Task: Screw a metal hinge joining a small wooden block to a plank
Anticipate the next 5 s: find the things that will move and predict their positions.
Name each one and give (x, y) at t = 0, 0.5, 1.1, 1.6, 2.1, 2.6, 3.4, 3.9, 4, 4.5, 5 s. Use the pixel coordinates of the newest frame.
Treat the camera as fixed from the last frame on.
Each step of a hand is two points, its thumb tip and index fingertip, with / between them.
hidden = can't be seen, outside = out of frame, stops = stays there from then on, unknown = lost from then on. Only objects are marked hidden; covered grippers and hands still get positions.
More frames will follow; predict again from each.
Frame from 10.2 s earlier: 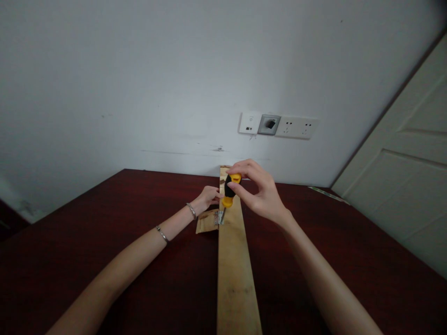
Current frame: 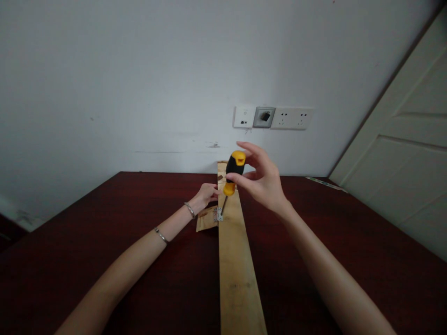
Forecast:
yellow and black screwdriver: (230, 185) (264, 190) (266, 202) (264, 204) (266, 204) stops
right hand: (231, 176)/(237, 145) (256, 171)/(260, 167) (257, 186)/(259, 183) (256, 190)/(258, 186) (256, 185)/(266, 182) (228, 229)/(245, 202) (222, 266)/(236, 233) (226, 255)/(238, 229) stops

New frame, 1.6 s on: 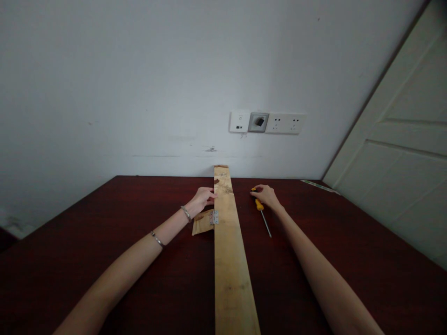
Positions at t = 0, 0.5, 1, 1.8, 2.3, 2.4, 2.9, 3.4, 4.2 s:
left hand: (218, 197)/(221, 192) (219, 197)/(221, 192) (219, 198)/(221, 192) (220, 196)/(221, 191) (220, 194)/(219, 190) (220, 193)/(220, 190) (205, 210)/(209, 198) (218, 191)/(218, 196) (222, 192)/(221, 194)
right hand: (252, 193)/(254, 189) (252, 189)/(261, 185) (223, 232)/(240, 206) (218, 269)/(232, 236) (221, 258)/(233, 232) (221, 258)/(233, 233) (221, 257)/(233, 233) (223, 258)/(235, 231) (237, 186)/(236, 189)

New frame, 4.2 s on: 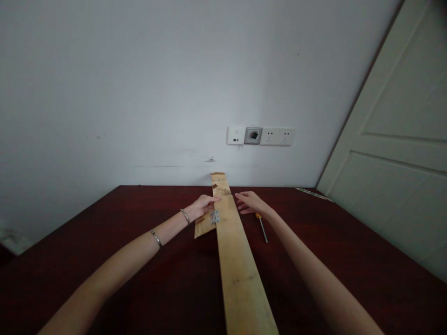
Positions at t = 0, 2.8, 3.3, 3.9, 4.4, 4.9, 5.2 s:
left hand: (222, 200)/(221, 202) (220, 196)/(223, 196) (244, 207)/(238, 207) (240, 225)/(236, 213) (240, 224)/(234, 212) (240, 226)/(235, 213) (239, 220)/(238, 203)

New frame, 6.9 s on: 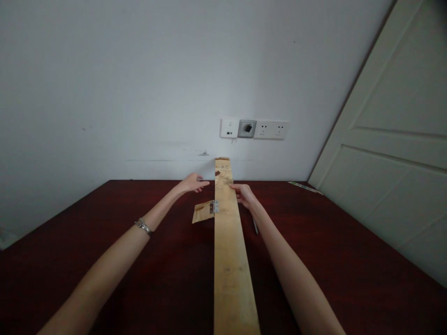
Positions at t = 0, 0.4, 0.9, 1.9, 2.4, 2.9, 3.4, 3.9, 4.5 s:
yellow and black screwdriver: (254, 222) (254, 222) (254, 222) (254, 222) (254, 222) (254, 222) (267, 201) (266, 201) (284, 192)
wooden plank with hinged block: (228, 232) (228, 232) (234, 234) (323, 228) (340, 239) (337, 237) stops
left hand: (211, 184)/(205, 182) (220, 185)/(218, 190) (220, 186)/(219, 188) (292, 185)/(291, 186) (282, 189)/(281, 192) (253, 189)/(250, 189) (253, 199)/(246, 201) (252, 200)/(249, 201) (265, 190)/(262, 196)
right hand: (230, 187)/(228, 188) (229, 187)/(227, 189) (227, 185)/(226, 188) (332, 261)/(337, 245) (352, 271)/(354, 254) (350, 267)/(352, 252) (349, 267)/(352, 253) (350, 267)/(353, 253) (342, 229)/(338, 219)

